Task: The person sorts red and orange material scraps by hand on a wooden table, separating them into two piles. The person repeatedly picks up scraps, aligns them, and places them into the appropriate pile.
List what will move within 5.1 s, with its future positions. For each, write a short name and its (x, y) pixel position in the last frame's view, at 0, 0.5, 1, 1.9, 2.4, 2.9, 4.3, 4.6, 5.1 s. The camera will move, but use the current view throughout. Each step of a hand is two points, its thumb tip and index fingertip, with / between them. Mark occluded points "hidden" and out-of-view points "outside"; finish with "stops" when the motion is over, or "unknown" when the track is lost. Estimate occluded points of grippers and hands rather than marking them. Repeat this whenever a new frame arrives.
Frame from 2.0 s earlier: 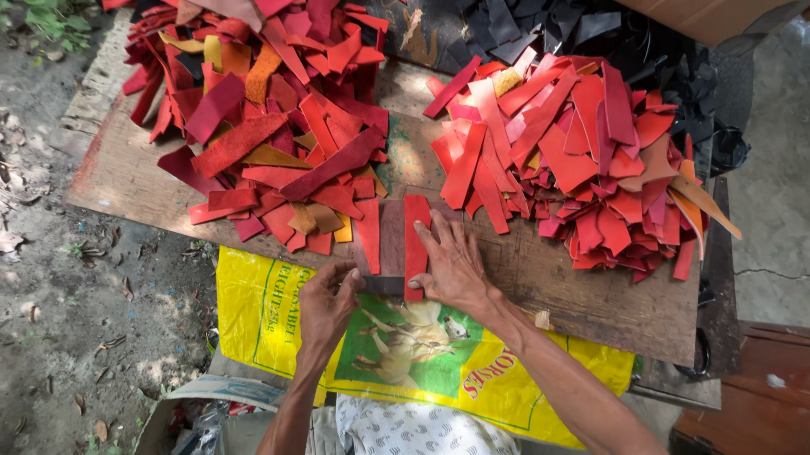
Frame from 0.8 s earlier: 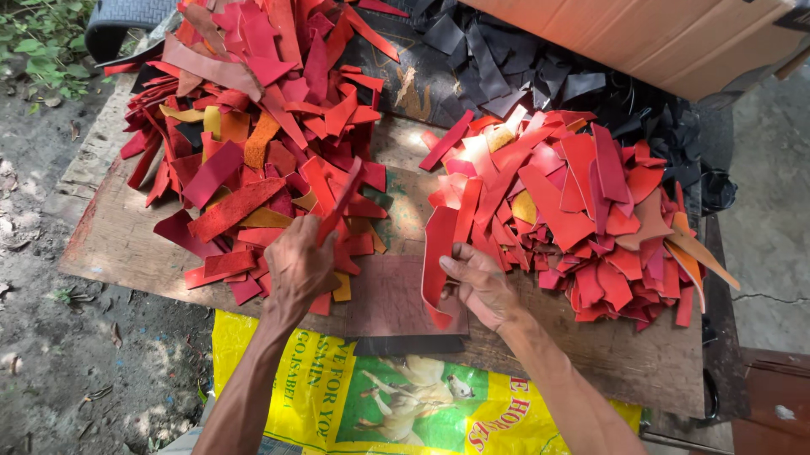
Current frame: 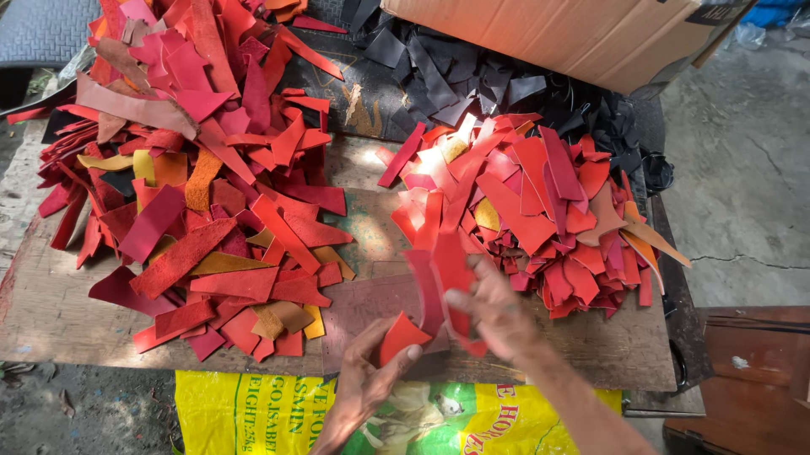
red tapered leather scrap: (401, 337) (373, 316) (282, 347) (288, 313) (288, 321) (289, 330) (376, 323) (343, 299) (395, 271)
bunch of red leather scraps: (297, 221) (297, 221) (305, 235) (315, 203) (330, 286) (330, 286) hidden hidden hidden
tan tapered leather strip: hidden hidden hidden (352, 286) (365, 355) (365, 355) (365, 355) (372, 352) (417, 346)
flared magenta leather scrap: hidden hidden hidden hidden (383, 271) (414, 311) (457, 296) (593, 213) hidden
left hand: (415, 351)/(411, 325) (381, 327)/(383, 321) (306, 348)/(282, 333) (281, 331)/(268, 305) (262, 347)/(243, 316) (309, 325)/(294, 320) (382, 330)/(372, 313) (353, 313)/(322, 290) (403, 290)/(395, 273)
right hand: (459, 298)/(455, 261) (590, 27)/(598, 1) (292, 244)/(325, 175) (334, 212)/(325, 193) (389, 282)/(390, 265) (416, 313)/(411, 297) (447, 307)/(450, 272) (586, 222)/(628, 185) (438, 353)/(434, 344)

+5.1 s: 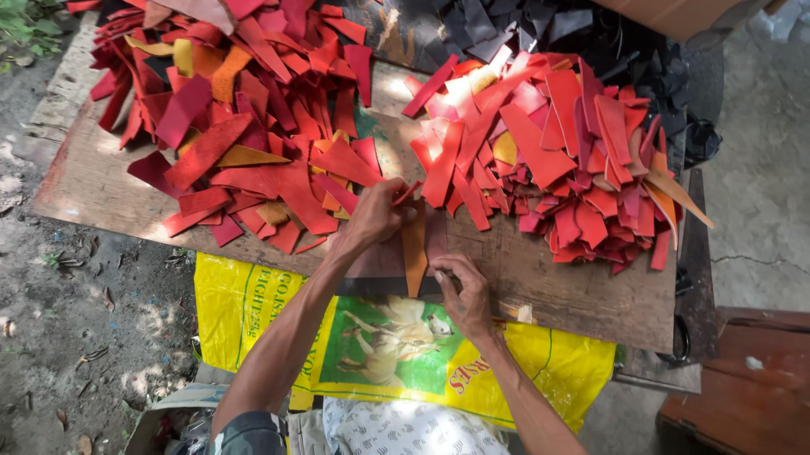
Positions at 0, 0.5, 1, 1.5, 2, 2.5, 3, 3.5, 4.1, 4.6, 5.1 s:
red tapered leather scrap: (406, 195) (397, 192) (406, 209) (406, 199) (416, 181) (464, 180) (414, 198) (411, 200) (409, 191) (413, 227) (409, 189)
tan tapered leather strip: (414, 248) (421, 243) (418, 251) (417, 246) (417, 234) (415, 229) (415, 229) (413, 238) (415, 238) (415, 266) (414, 234)
left hand: (412, 214)/(406, 198) (391, 217)/(403, 180) (407, 233)/(406, 199) (406, 218)/(403, 198) (419, 190)/(418, 193) (445, 189)/(457, 186) (396, 207)/(405, 194) (393, 215)/(400, 198) (399, 204)/(406, 192) (395, 236)/(408, 211) (394, 202)/(401, 185)
right hand: (436, 274)/(433, 264) (423, 293)/(427, 269) (427, 294)/(423, 266) (421, 303)/(420, 267) (422, 299)/(419, 265) (417, 299)/(418, 263) (416, 295)/(419, 265) (417, 294)/(416, 272) (419, 294)/(418, 270) (420, 290)/(418, 266) (417, 288)/(419, 263)

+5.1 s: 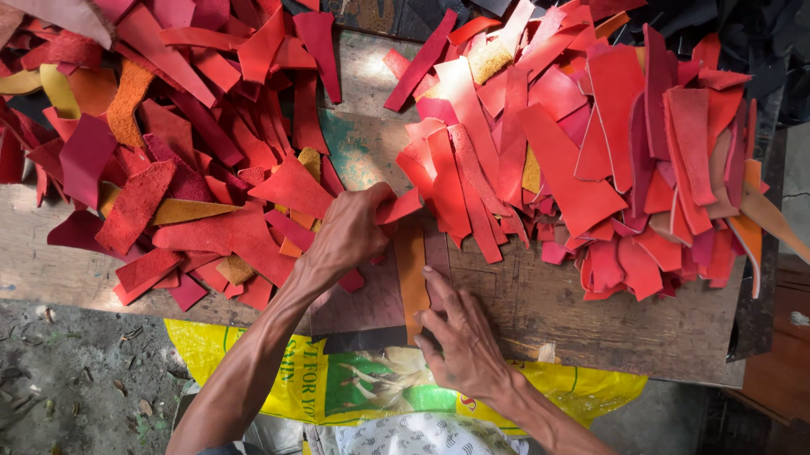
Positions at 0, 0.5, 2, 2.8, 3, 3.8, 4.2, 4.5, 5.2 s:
red tapered leather scrap: (400, 207) (416, 291) (348, 251) (327, 310) (327, 320) (348, 302) (346, 305) (344, 302) (346, 296)
left hand: (381, 229)/(389, 201) (390, 286)/(395, 266) (343, 268)/(339, 243) (322, 305)/(326, 282) (323, 308)/(332, 297) (337, 319)/(334, 282) stops
right hand: (422, 341)/(421, 315) (417, 327)/(408, 262) (429, 332)/(422, 271) (449, 294)/(448, 276) (450, 294)/(450, 276) (451, 295)/(453, 276) (444, 301)/(449, 279) (415, 345)/(432, 291) (425, 351)/(427, 296)

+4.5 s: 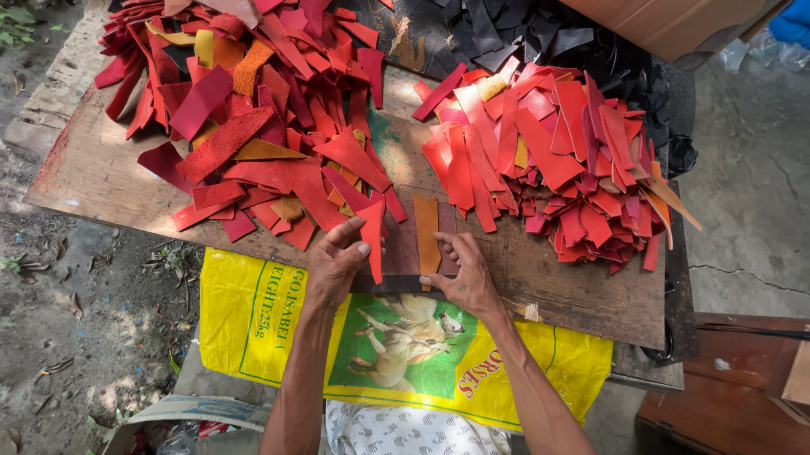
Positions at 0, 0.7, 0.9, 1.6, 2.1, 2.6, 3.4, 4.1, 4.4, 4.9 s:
red tapered leather scrap: (372, 235) (373, 232) (376, 234) (375, 231) (368, 229) (412, 210) (411, 205) (420, 246) (426, 254) (421, 240)
left hand: (366, 247)/(363, 221) (367, 246)/(361, 221) (374, 249)/(356, 212) (373, 246)/(359, 214) (367, 235)/(372, 210) (415, 220)/(418, 192) (414, 208)/(409, 199) (409, 237)/(416, 218) (409, 252)/(419, 222) (416, 248)/(419, 213)
right hand: (420, 281)/(437, 236) (428, 286)/(434, 236) (427, 290)/(434, 238) (428, 259)/(428, 214) (433, 256)/(431, 224) (429, 283)/(430, 243) (427, 290)/(427, 261) (430, 285)/(433, 226) (432, 284)/(434, 227) (427, 276)/(430, 229)

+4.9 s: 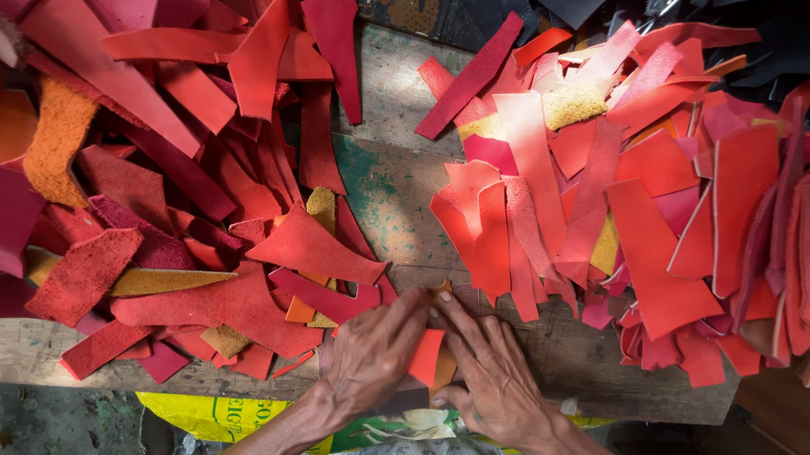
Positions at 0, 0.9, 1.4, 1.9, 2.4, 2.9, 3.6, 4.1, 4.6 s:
red tapered leather scrap: (425, 355) (409, 334) (429, 281) (383, 263) (342, 363) (420, 394) (377, 282) (351, 330) outside
tan tapered leather strip: (443, 341) (442, 348) (443, 398) (454, 453) outside outside stops
wide angled red leather scrap: (228, 303) (228, 303) (228, 303) (228, 303) (228, 303) (228, 303) (228, 303) (226, 359) outside
notched magenta leather strip: (325, 296) (325, 296) (325, 296) (325, 296) (325, 296) (325, 296) (325, 296) (378, 362) outside
yellow leather strip: hidden hidden hidden hidden (300, 282) (300, 282) (300, 282) (300, 282) (305, 243)
small orange leather strip: hidden hidden hidden hidden (286, 315) (286, 315) (286, 315) (286, 315) (269, 263)
left hand: (419, 360)/(422, 304) (401, 333)/(411, 281) (407, 292)/(422, 266) (410, 290)/(373, 238) (357, 376)/(360, 343) (404, 383)/(406, 373) (267, 366)/(186, 356) (231, 421)/(225, 399) (345, 301)/(293, 287)
right hand: (435, 401)/(440, 318) (436, 402)/(441, 310) (434, 409)/(453, 335) (439, 413)/(471, 339) (472, 401)/(475, 368) (446, 444)/(440, 394) (377, 317)/(392, 271) (382, 363)/(385, 329) outside

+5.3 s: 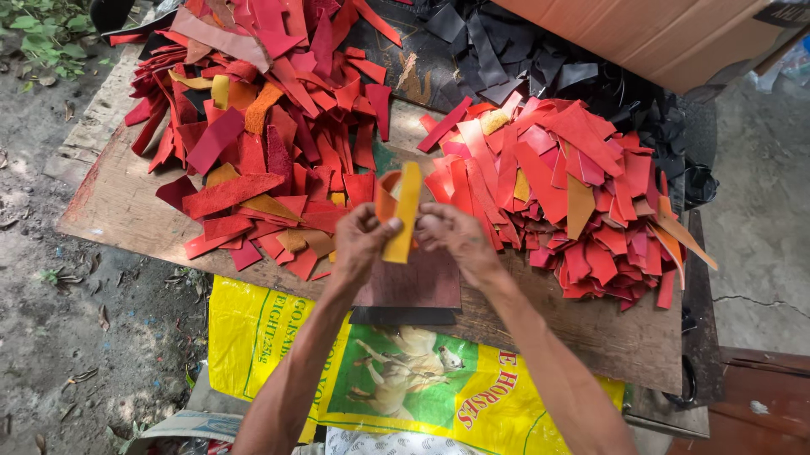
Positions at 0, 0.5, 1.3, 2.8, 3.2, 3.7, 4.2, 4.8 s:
yellow leather strip: (404, 212) (431, 234) (593, 127) stops
small orange leather strip: (385, 198) (397, 223) hidden (393, 281) (339, 265) (380, 268) hidden hidden
crimson tapered leather strip: (377, 214) (377, 214) (376, 196) (409, 276) (406, 275) (407, 266) stops
left hand: (396, 219)/(394, 208) (411, 225)/(404, 221) (369, 194)/(354, 175) (409, 288)/(403, 281) (361, 264)/(351, 257) (393, 265)/(386, 244) (405, 237)/(402, 225) (407, 236)/(402, 225)
right hand: (430, 223)/(419, 208) (425, 240)/(426, 231) (382, 213)/(394, 189) (412, 263)/(407, 248) (404, 301)/(408, 248) (406, 316)/(409, 244) (406, 316)/(406, 275) (408, 315)/(409, 273)

